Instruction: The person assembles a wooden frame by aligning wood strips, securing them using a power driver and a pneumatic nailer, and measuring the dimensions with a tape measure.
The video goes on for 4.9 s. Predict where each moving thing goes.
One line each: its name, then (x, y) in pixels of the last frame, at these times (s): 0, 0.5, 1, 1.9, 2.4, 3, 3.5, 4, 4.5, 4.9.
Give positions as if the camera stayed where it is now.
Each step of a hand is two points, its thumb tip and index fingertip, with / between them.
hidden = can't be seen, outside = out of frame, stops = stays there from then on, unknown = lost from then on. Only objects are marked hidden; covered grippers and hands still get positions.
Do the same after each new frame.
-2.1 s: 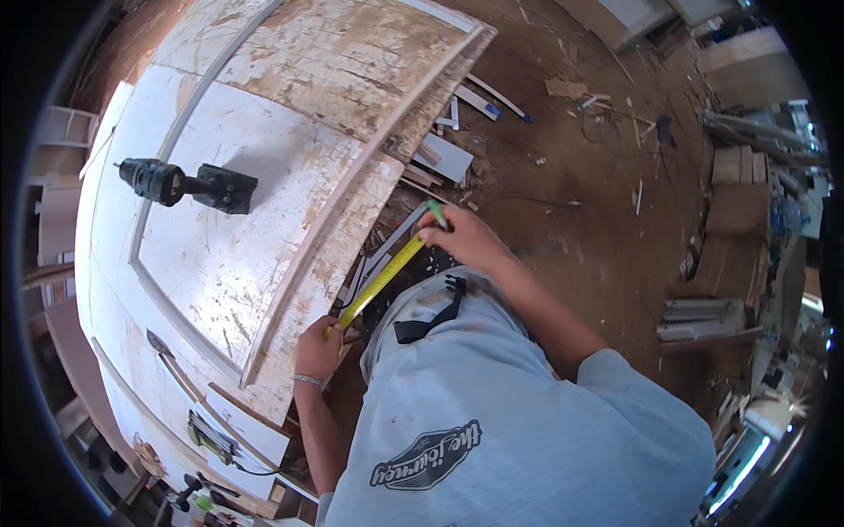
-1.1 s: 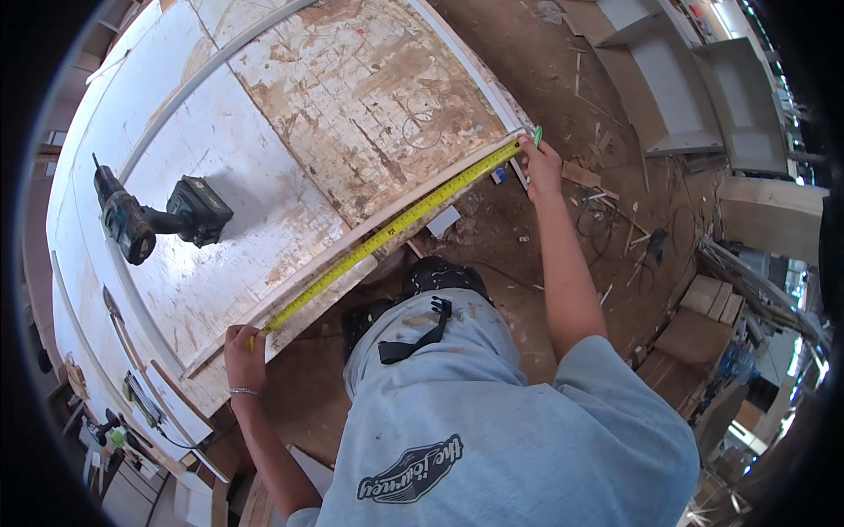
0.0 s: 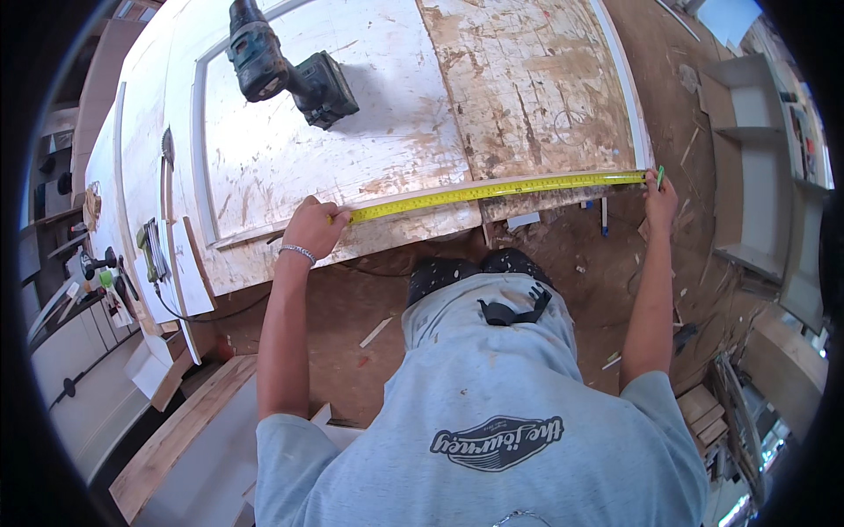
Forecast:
green pen: (661, 177) (662, 177) (686, 181) (647, 196) (669, 182) (658, 163) stops
left hand: (346, 215)/(336, 216) (328, 219)/(315, 219) (327, 219)/(318, 221) (323, 217)/(309, 224) (326, 219)/(315, 223) (337, 211)/(320, 218) (342, 208)/(322, 220) (348, 208)/(328, 218) stops
right hand: (649, 172)/(648, 169) (648, 173)/(647, 171) (676, 165)/(671, 166) (644, 182)/(639, 180) (650, 175)/(647, 176) (648, 168)/(647, 171) stops

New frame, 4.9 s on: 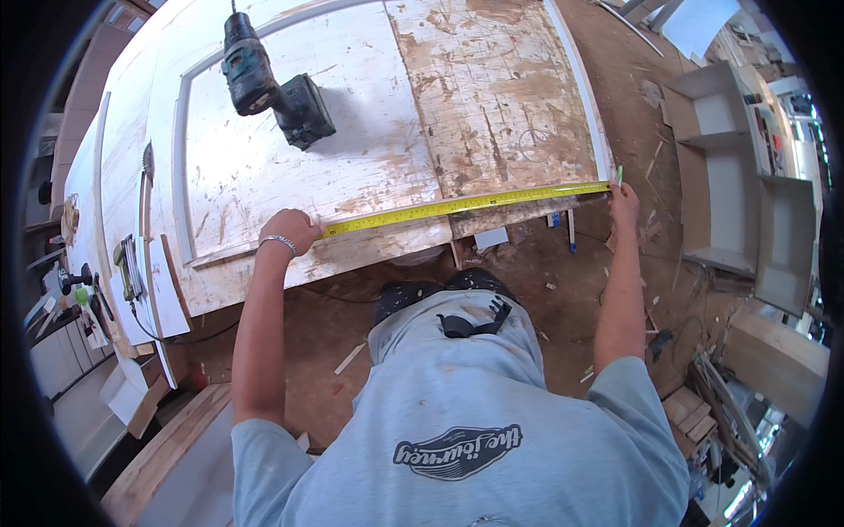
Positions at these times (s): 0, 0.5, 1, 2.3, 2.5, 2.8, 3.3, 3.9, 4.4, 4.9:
yellow tape measure: (459, 204) (450, 208) (447, 207) (440, 208) (444, 208) (442, 208) (440, 208) (440, 210) (455, 183) (499, 191)
green pen: (620, 177) (647, 181) (501, 189) (491, 203) (484, 191) (482, 189) (478, 189) (480, 189) (436, 205) (435, 254)
left hand: (321, 228)/(304, 234) (324, 227)/(305, 234) (324, 226)/(305, 234) (323, 228)/(307, 236) (322, 228)/(306, 237) (322, 228)/(305, 237) (321, 228)/(302, 236) (320, 231)/(301, 238) (295, 239)/(288, 234) (307, 212)/(309, 212)
right hand: (612, 179)/(610, 182) (641, 161)/(619, 159) (467, 186)/(465, 186) (462, 200)/(456, 198) (459, 200)/(454, 197) (457, 200)/(452, 197) (455, 200)/(452, 197) (453, 199)/(451, 196) (426, 212)/(426, 204) (430, 240)/(435, 234)

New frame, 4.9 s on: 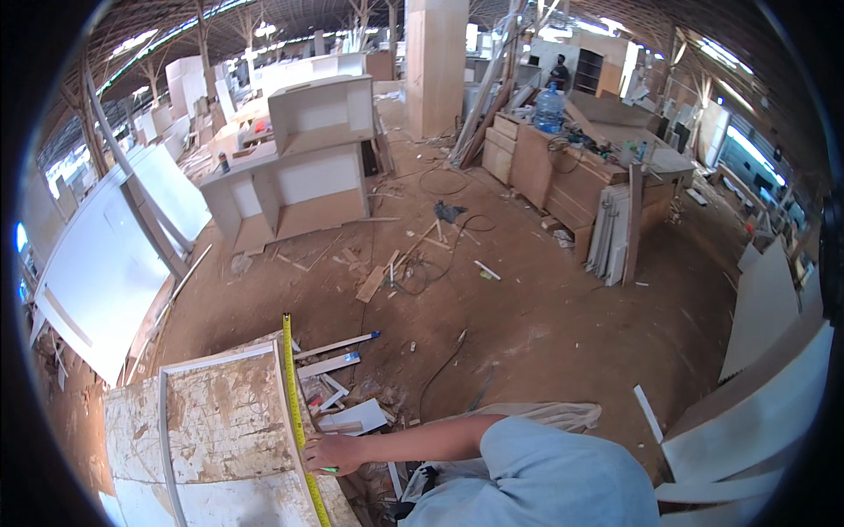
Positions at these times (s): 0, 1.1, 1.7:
yellow tape measure: (297, 422) outside hidden
green pen: (328, 469) (298, 509) hidden
left hand: outside outside (415, 376)/(413, 373)
right hand: (317, 473)/(314, 470) (292, 492)/(285, 492) (444, 338)/(440, 338)

